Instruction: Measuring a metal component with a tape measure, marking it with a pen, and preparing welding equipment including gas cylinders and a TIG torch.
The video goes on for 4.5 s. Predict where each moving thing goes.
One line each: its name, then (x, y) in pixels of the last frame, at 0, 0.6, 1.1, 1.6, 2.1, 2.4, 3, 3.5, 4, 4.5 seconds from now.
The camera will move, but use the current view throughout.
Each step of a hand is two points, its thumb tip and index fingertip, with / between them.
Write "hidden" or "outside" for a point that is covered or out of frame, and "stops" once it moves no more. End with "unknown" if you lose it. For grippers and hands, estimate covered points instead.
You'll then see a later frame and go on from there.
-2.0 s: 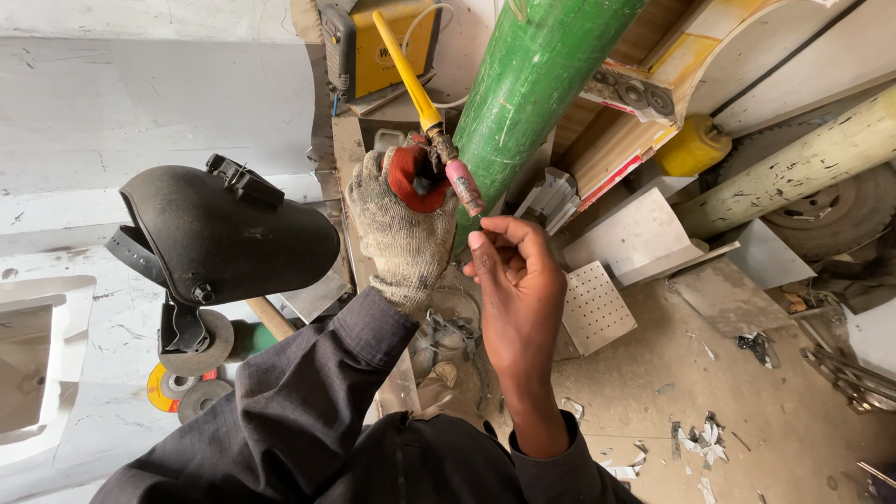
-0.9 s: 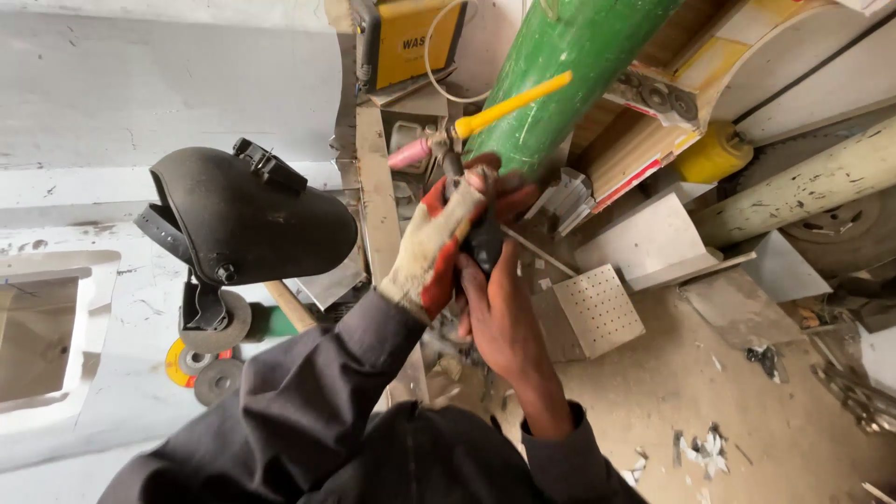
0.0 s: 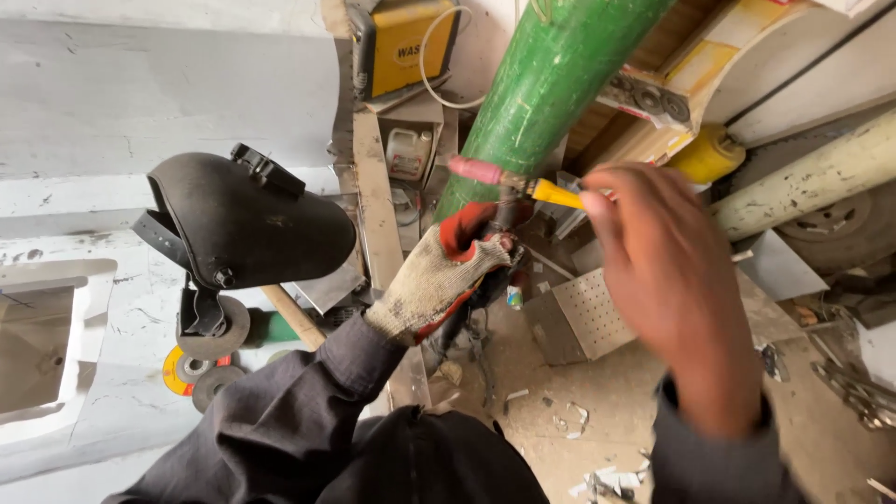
TIG welding torch with pink nozzle and cable: (504, 231) (501, 255) (514, 261) (509, 267) (496, 259) (477, 252) (492, 253) stops
long yellow torch back cap: (567, 197) (550, 224) (566, 237) (568, 223) (581, 215) (596, 187) (579, 204) (545, 205) (573, 208) (583, 214)
left hand: (511, 234)/(527, 210) (505, 268)/(516, 247) (524, 283)/(531, 251) (516, 258)/(530, 247) (501, 246)/(518, 234) (477, 258)/(496, 223) (508, 245)/(517, 236) (519, 234)/(527, 221) (514, 234)/(521, 222) (511, 243)/(517, 228)
right hand: (582, 205)/(588, 210) (548, 243)/(558, 249) (552, 250)/(571, 264) (557, 237)/(556, 207) (586, 232)/(581, 194) (581, 204)/(592, 178) (571, 218)/(572, 193) (548, 220)/(550, 194) (569, 226)/(570, 195) (574, 228)/(576, 200)

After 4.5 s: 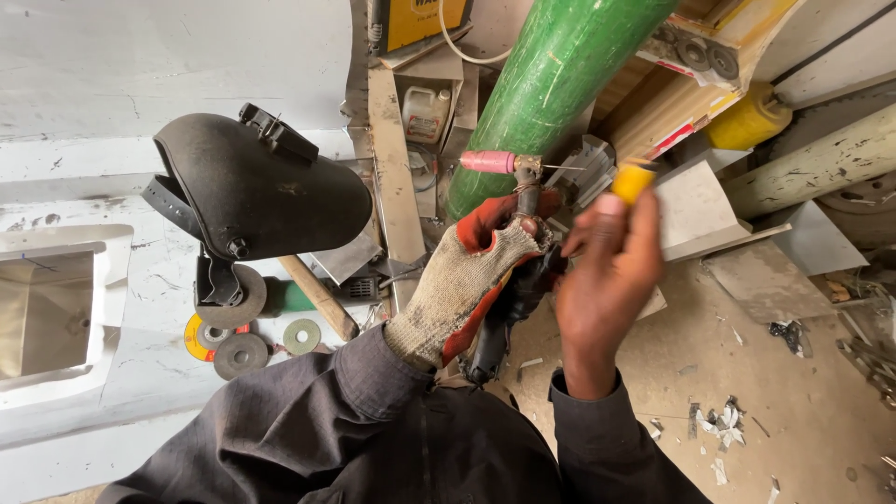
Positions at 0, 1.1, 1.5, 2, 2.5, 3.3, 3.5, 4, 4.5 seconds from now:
TIG welding torch with pink nozzle and cable: (528, 231) (528, 239) (537, 241) (534, 238) (534, 236) (532, 237) (531, 238) (527, 252) (458, 160)
long yellow torch back cap: (630, 183) (652, 202) (648, 202) (627, 198) (626, 207) (609, 211) (598, 215) (582, 236) (503, 98)
left hand: (545, 217)/(552, 199) (564, 243)/(558, 211) (552, 241)/(562, 209) (548, 241)/(565, 213) (545, 241)/(560, 217) (544, 256)/(555, 221) (539, 256)/(552, 225) (529, 277)/(547, 231) (461, 142)/(458, 127)
right hand: (619, 200)/(622, 167) (634, 203)/(646, 169) (622, 211)/(635, 192) (625, 200)/(630, 186) (614, 215)/(632, 202) (602, 227)/(616, 219) (603, 231)/(611, 228) (595, 235)/(579, 261) (597, 91)/(582, 83)

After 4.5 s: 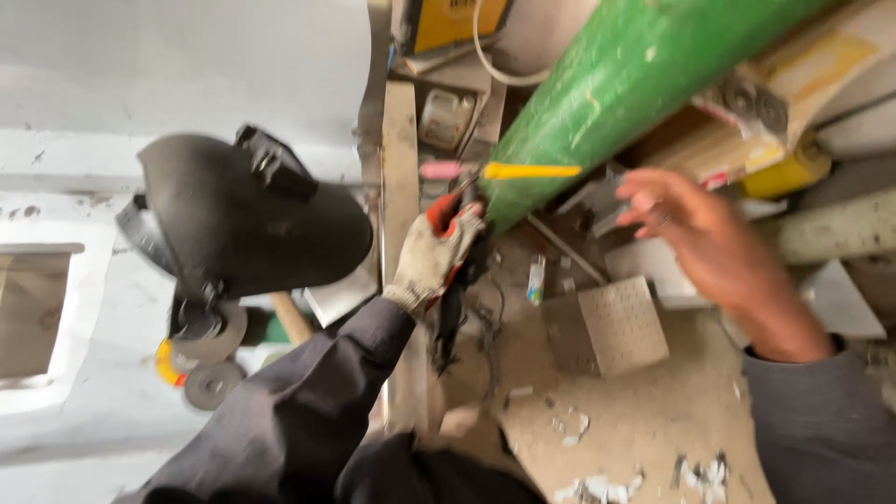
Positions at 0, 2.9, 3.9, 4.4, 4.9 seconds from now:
TIG welding torch with pink nozzle and cable: (469, 231) (427, 159) outside hidden hidden
long yellow torch back cap: (529, 171) (455, 132) outside hidden hidden
left hand: (475, 215)/(474, 192) (441, 156)/(431, 156) outside outside unknown
right hand: (643, 203)/(624, 179) (394, 10)/(392, 9) outside unknown

